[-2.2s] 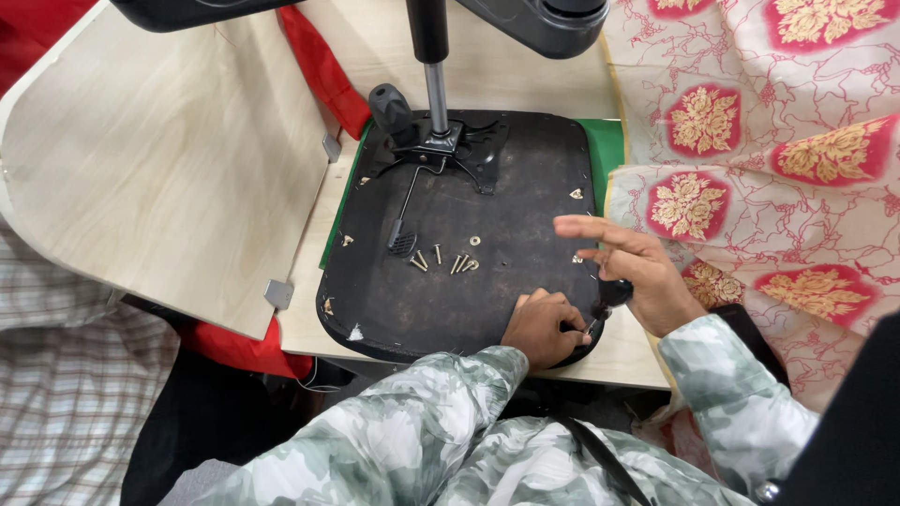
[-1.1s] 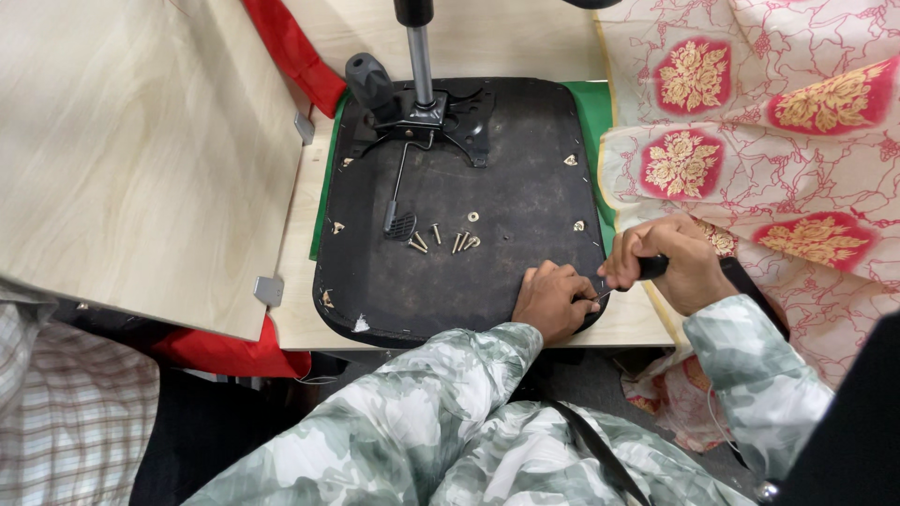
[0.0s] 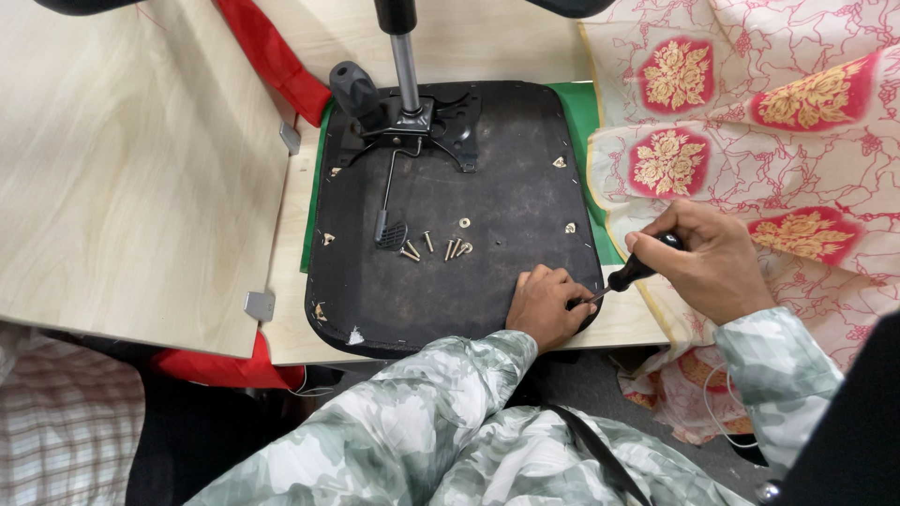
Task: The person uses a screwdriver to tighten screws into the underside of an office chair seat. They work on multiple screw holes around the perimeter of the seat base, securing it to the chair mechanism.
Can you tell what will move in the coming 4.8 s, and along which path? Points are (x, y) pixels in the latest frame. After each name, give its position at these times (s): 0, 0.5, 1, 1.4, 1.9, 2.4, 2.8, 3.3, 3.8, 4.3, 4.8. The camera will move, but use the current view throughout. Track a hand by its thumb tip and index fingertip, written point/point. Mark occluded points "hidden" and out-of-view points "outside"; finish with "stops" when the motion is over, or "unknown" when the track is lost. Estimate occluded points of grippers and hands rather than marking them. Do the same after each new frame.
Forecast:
black-handled screwdriver: (633, 270) (622, 266) (620, 264) (606, 263) (598, 262) (623, 264) (636, 267) (609, 263) (616, 264) (626, 264) (615, 262)
right hand: (638, 243)/(648, 247) (629, 208)/(622, 222) (639, 202)/(633, 231) (623, 204)/(588, 239) (597, 216)/(588, 262) (665, 213)/(626, 235) (650, 223)/(635, 231) (629, 187)/(616, 223) (632, 232)/(620, 223) (631, 219)/(623, 213) (612, 206)/(609, 234)

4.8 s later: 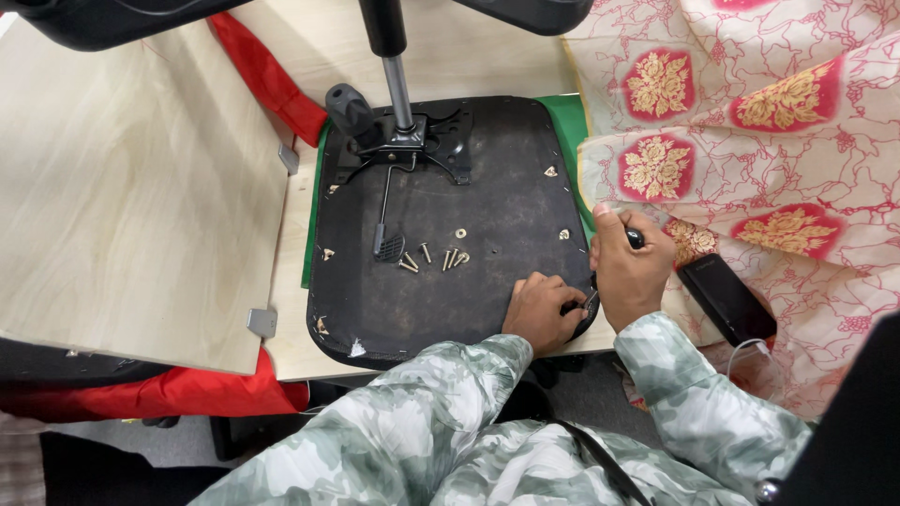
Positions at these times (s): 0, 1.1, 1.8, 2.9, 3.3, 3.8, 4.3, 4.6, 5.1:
black-handled screwdriver: (609, 264) (609, 261) (621, 261) (633, 266) (628, 263) (623, 264) (639, 267) (634, 268) (620, 263)
left hand: (584, 314)/(584, 304) (578, 356)/(586, 297) stops
right hand: (602, 210)/(602, 238) (610, 217)/(601, 229) (649, 218)/(619, 226) (654, 228)/(638, 235) (638, 214)/(629, 229) (637, 206)/(626, 231) (672, 223)/(644, 232) (656, 217)/(643, 236) (650, 197)/(627, 222)

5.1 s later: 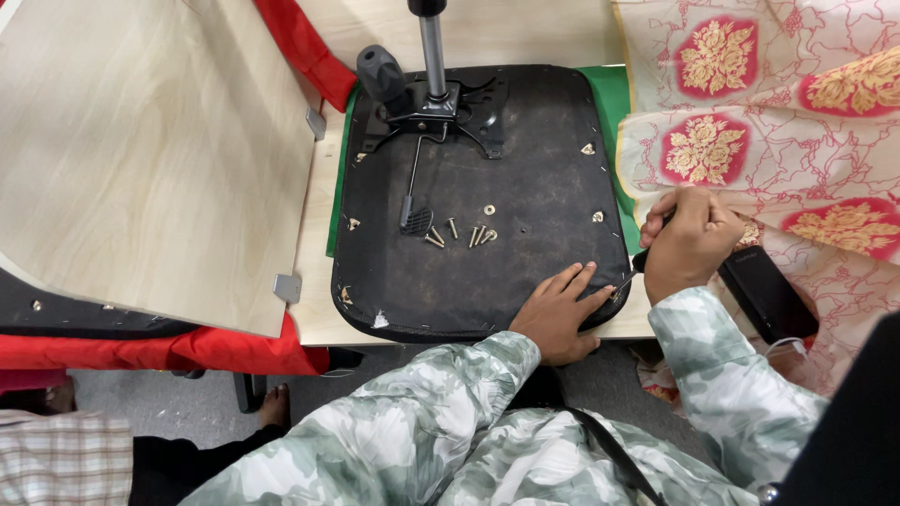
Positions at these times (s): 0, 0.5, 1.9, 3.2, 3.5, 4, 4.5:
black-handled screwdriver: (648, 253) (653, 261) (669, 252) (665, 249) (662, 244) (690, 244) (688, 260)
right hand: (688, 183)/(660, 210) (670, 216)/(653, 224) (690, 206)/(690, 222) (686, 201)/(682, 212) (686, 188)/(678, 213) (756, 193)/(713, 199) (727, 219)/(696, 228)

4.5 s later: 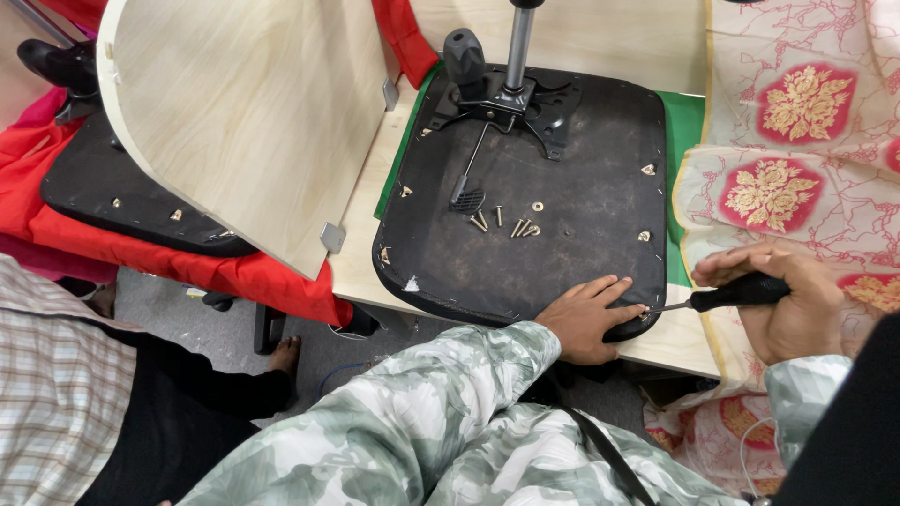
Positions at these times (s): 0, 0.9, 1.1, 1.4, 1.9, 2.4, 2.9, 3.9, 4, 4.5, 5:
black-handled screwdriver: (723, 297) (701, 276) (694, 277) (702, 280) (701, 268) (693, 276) (710, 291) (680, 293) (684, 289) (708, 290) (706, 291)
left hand: (613, 354)/(642, 306) (613, 356)/(640, 305) (613, 356)/(641, 305) (613, 355)/(641, 305) (614, 356)/(641, 305) (609, 357)/(641, 309) (605, 358)/(643, 314) (633, 334)/(633, 319) (635, 330)/(633, 318) (639, 326)/(636, 315) (637, 321)/(635, 308)
right hand: (774, 263)/(739, 267) (771, 227)/(723, 247) (741, 236)/(698, 246) (732, 228)/(712, 255) (754, 196)/(724, 234) (738, 234)/(698, 237) (766, 248)/(747, 255) (696, 247)/(691, 267) (701, 236)/(685, 250) (756, 225)/(725, 246) (722, 244)/(719, 262)

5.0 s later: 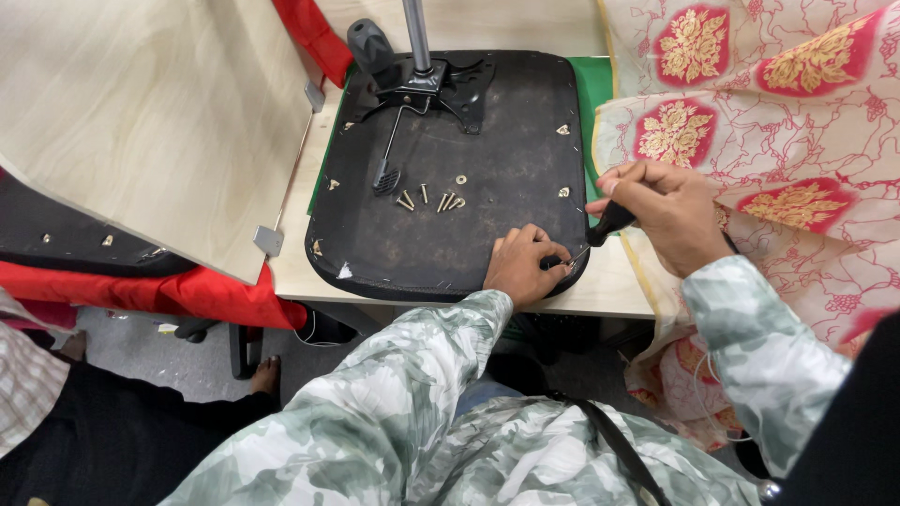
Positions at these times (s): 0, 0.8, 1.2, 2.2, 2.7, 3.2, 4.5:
black-handled screwdriver: (606, 226) (615, 188) (563, 251) (541, 251) (505, 253) (504, 227) (472, 202)
black office chair: (450, 174) (450, 174) (453, 176) (429, 154) (423, 152) (434, 154) (419, 153)
small metal screw: (570, 264) (535, 193) stops
left hand: (567, 271)/(566, 260) (550, 304)/(559, 266) (477, 310)/(473, 263) (447, 294)/(449, 243) (391, 254)/(399, 249) (380, 239)/(361, 195) (408, 271)/(392, 221)
right hand: (613, 180)/(614, 197) (608, 157)/(640, 132) (570, 191)/(573, 197) (542, 201)/(556, 204) (505, 210)/(513, 213) (489, 191)/(504, 186) (449, 198)/(469, 193)

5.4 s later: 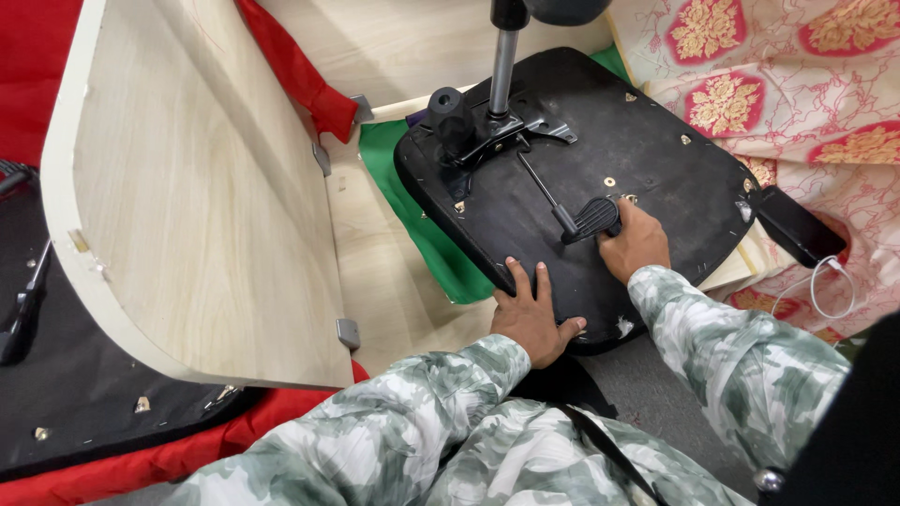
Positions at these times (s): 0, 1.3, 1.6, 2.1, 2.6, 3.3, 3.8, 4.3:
black-handled screwdriver: hidden (611, 320) (640, 303) (640, 266) (614, 289) (612, 286) (609, 275) (601, 289)
black office chair: (577, 186) (559, 181) stops
small metal screw: (629, 200) (570, 287) (564, 299) (579, 325) (572, 329) (577, 331) (570, 326) (575, 333)
left hand: (582, 323)/(536, 265) (572, 290)/(574, 286) (568, 303)/(563, 297) (583, 328)/(581, 322) (575, 336)/(574, 331) (582, 342)/(579, 331) (583, 342)/(573, 335) (582, 352)/(571, 340)
right hand: (599, 225)/(609, 212) (575, 289)/(584, 286) (608, 259)/(618, 259) (685, 198)/(665, 218) (636, 242)/(621, 264) (630, 236)/(611, 262) (654, 235)/(617, 240) (591, 248)/(584, 256)

